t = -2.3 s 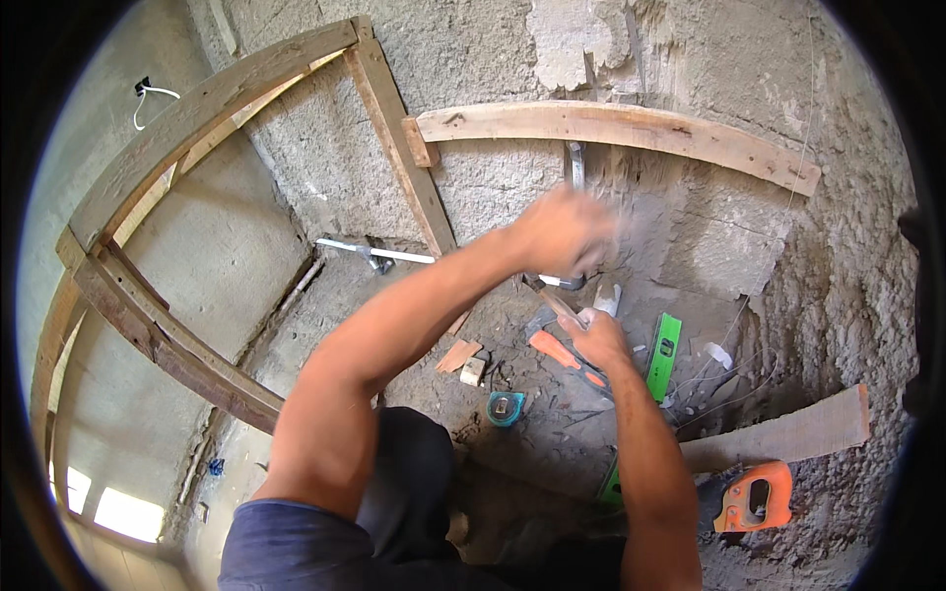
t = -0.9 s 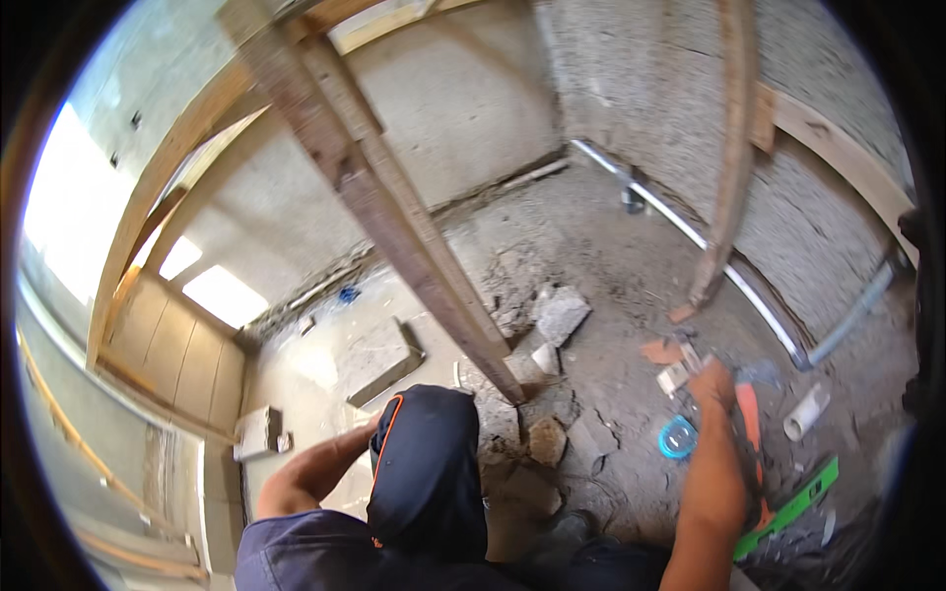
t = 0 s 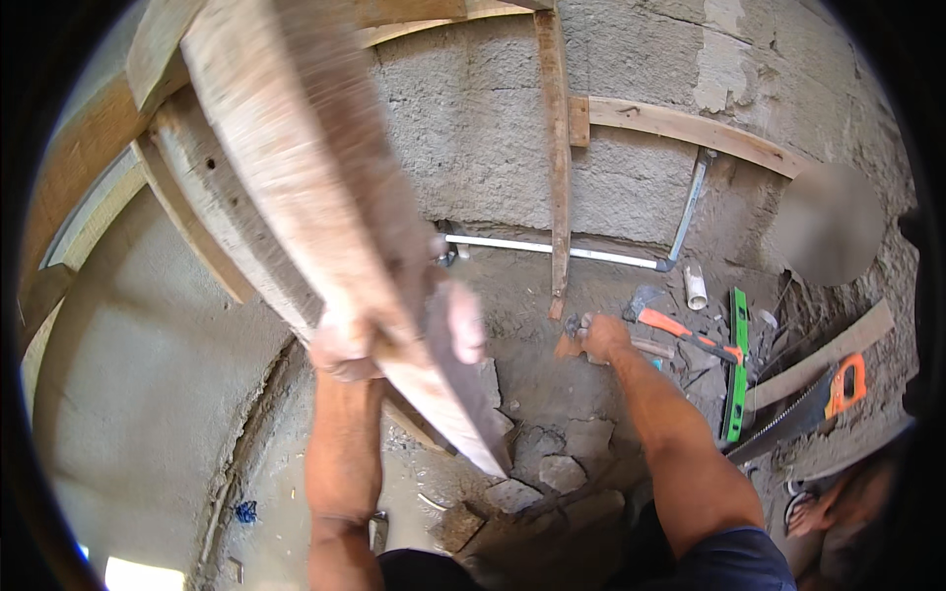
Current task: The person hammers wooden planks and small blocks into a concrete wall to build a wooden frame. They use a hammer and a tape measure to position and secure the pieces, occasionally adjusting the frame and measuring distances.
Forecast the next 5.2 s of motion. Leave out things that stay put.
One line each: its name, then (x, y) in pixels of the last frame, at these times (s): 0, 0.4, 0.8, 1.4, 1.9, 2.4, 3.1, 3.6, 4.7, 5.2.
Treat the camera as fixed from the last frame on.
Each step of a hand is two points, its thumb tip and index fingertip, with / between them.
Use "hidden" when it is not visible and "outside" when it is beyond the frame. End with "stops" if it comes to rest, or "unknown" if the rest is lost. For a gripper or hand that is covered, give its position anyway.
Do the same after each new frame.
wooden-handled claw hammer: (636, 344) (613, 337) (626, 340) stops
teal and pink tape measure: (655, 362) (655, 362) (655, 362) (655, 362) (655, 362) (655, 362) (629, 370) (653, 325) (581, 509) (559, 503)
left hand: (345, 336)/(444, 232) (379, 301)/(471, 247) (390, 262)/(473, 237) (358, 278)/(459, 235) (348, 290)/(431, 192) (254, 307)/(349, 225) (262, 304)/(358, 264) (268, 294)/(321, 258) (535, 478)/(553, 444) (512, 456)/(534, 437)
right hand: (584, 341)/(590, 331) (572, 348)/(587, 346) (641, 372)/(659, 355) (778, 429)/(787, 428) (662, 381)/(671, 379) (649, 385)/(659, 362) (617, 384)/(631, 355) (625, 322)/(632, 307) (534, 473)/(534, 425) (540, 468)/(542, 452)

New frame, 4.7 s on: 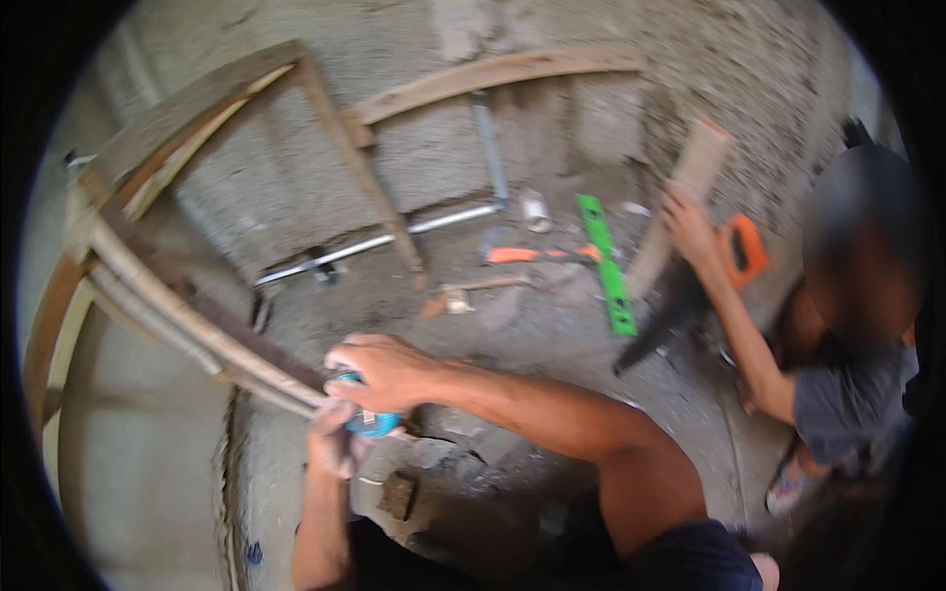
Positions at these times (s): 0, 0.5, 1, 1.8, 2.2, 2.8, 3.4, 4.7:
teal and pink tape measure: (370, 415) (364, 418) (391, 412) (417, 571) (289, 495) (265, 465) (247, 507) (255, 451)
left hand: (343, 403)/(369, 379) (340, 396)/(364, 380) (389, 389)/(393, 386) (444, 539)/(459, 543) (291, 453)/(307, 463) (257, 408)/(270, 415) (221, 437)/(242, 460) (209, 406)/(236, 408)
right hand: (333, 397)/(339, 366) (352, 397)/(357, 386) (374, 369)/(383, 365) (505, 177)/(501, 185) (301, 299)/(301, 321) (269, 296)/(267, 316) (261, 268)/(256, 291) (298, 331)/(313, 325)

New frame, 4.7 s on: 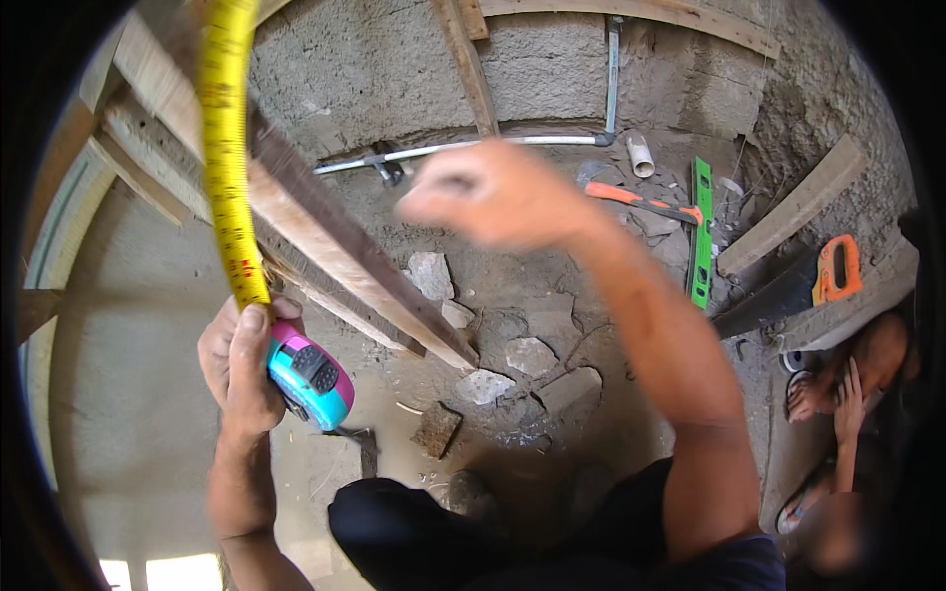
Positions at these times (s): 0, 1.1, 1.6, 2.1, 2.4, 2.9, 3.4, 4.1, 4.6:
wooden-handled claw hammer: hidden (541, 219) (509, 75) (520, 69) (521, 63) (515, 54) (500, 79) (557, 216) hidden
teal and pink tape measure: (307, 378) (211, 265) (204, 286) (210, 279) (210, 304) (218, 288) (250, 232) (284, 273) (413, 322)
left hand: (246, 309)/(285, 313) (111, 190)/(162, 185) (107, 211)/(153, 220) (121, 205)/(157, 231) (125, 223)/(145, 256) (130, 229)/(150, 258) (151, 184)/(196, 207) (229, 196)/(270, 216) (374, 234)/(398, 258)
right hand: (408, 211)/(421, 211) (569, 236)/(566, 224) (534, 90)/(536, 64) (541, 83)/(542, 67) (548, 71)/(546, 61) (524, 65)/(538, 58) (522, 80)/(527, 66) (564, 226)/(577, 224) (438, 270)/(422, 268)

